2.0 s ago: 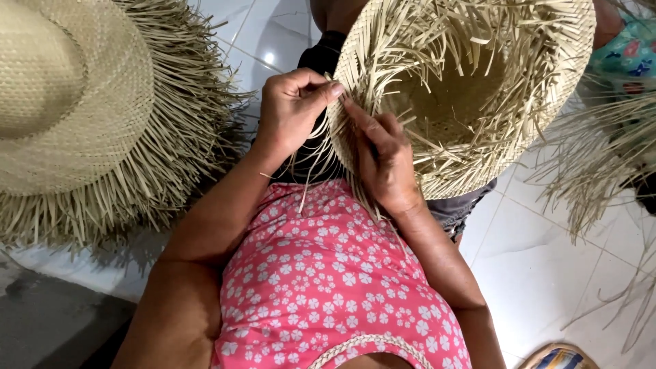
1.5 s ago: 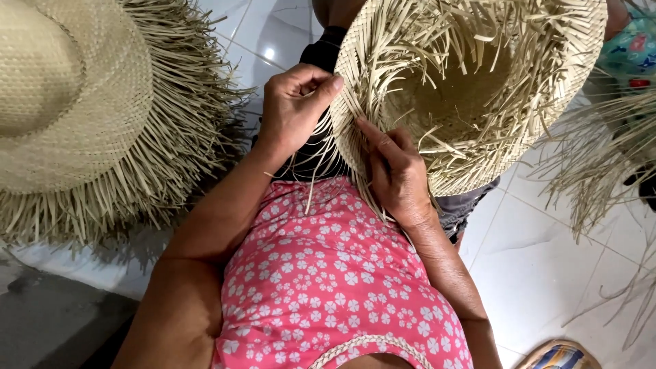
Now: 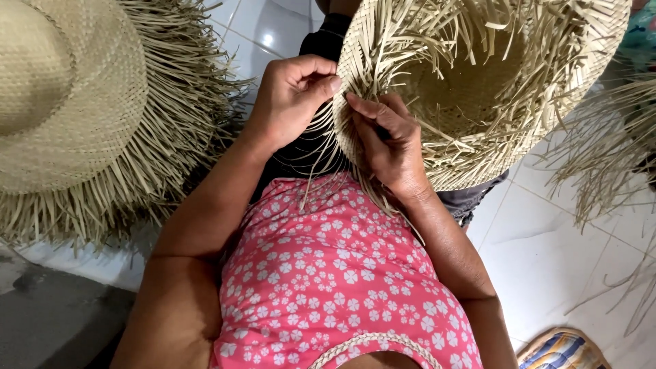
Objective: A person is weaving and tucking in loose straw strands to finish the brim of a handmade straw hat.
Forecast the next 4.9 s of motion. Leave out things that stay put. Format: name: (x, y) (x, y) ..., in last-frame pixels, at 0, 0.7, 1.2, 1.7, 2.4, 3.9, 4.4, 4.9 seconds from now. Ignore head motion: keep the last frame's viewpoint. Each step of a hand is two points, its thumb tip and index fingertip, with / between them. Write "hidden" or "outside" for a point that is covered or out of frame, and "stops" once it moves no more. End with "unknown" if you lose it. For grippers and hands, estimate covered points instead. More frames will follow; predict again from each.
left hand: (339, 88)/(343, 76) (335, 94)/(347, 73) (335, 96)/(347, 75) (329, 100)/(342, 57) (339, 95)/(349, 86) (336, 86)/(338, 77) (337, 86)/(336, 75) (329, 79)/(320, 50)
right hand: (355, 120)/(348, 100) (358, 114)/(354, 101) (360, 112)/(357, 101) (353, 104)/(360, 102) (356, 105)/(362, 102) (355, 107)/(361, 104) (353, 106)/(358, 104) (354, 111)/(353, 94)

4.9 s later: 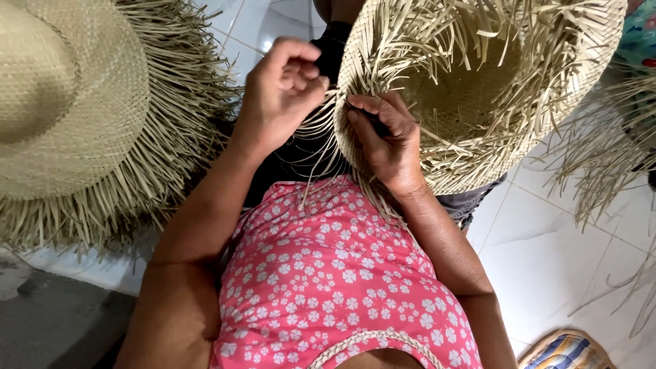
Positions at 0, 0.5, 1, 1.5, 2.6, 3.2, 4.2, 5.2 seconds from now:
unfinished woven straw hat: (479, 73) (478, 72) (476, 69) (476, 70) (478, 77) (475, 74) (467, 74) (461, 76)
left hand: (327, 88)/(317, 60) (345, 96)/(342, 103) (338, 91)/(335, 87) (337, 80)/(325, 88) (323, 109)/(337, 80) (313, 116)/(327, 88) (336, 95)/(336, 101) (332, 97)/(329, 109)
right hand: (351, 118)/(350, 101) (352, 116)/(352, 100) (372, 142)/(358, 118) (374, 138)/(366, 116) (360, 127)/(354, 107) (385, 121)/(379, 108) (364, 157)/(359, 148) (487, 67)/(479, 75)

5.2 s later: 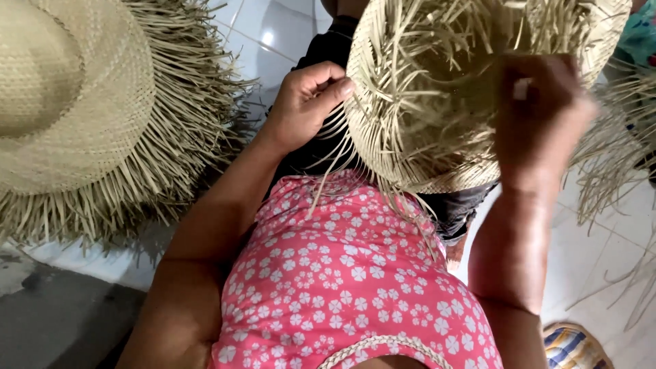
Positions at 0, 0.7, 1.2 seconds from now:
left hand: (353, 89)/(349, 100) (355, 87)/(357, 93) (356, 89)/(358, 82)
right hand: (507, 59)/(499, 66) (535, 74)/(531, 92) (439, 120)/(452, 102)

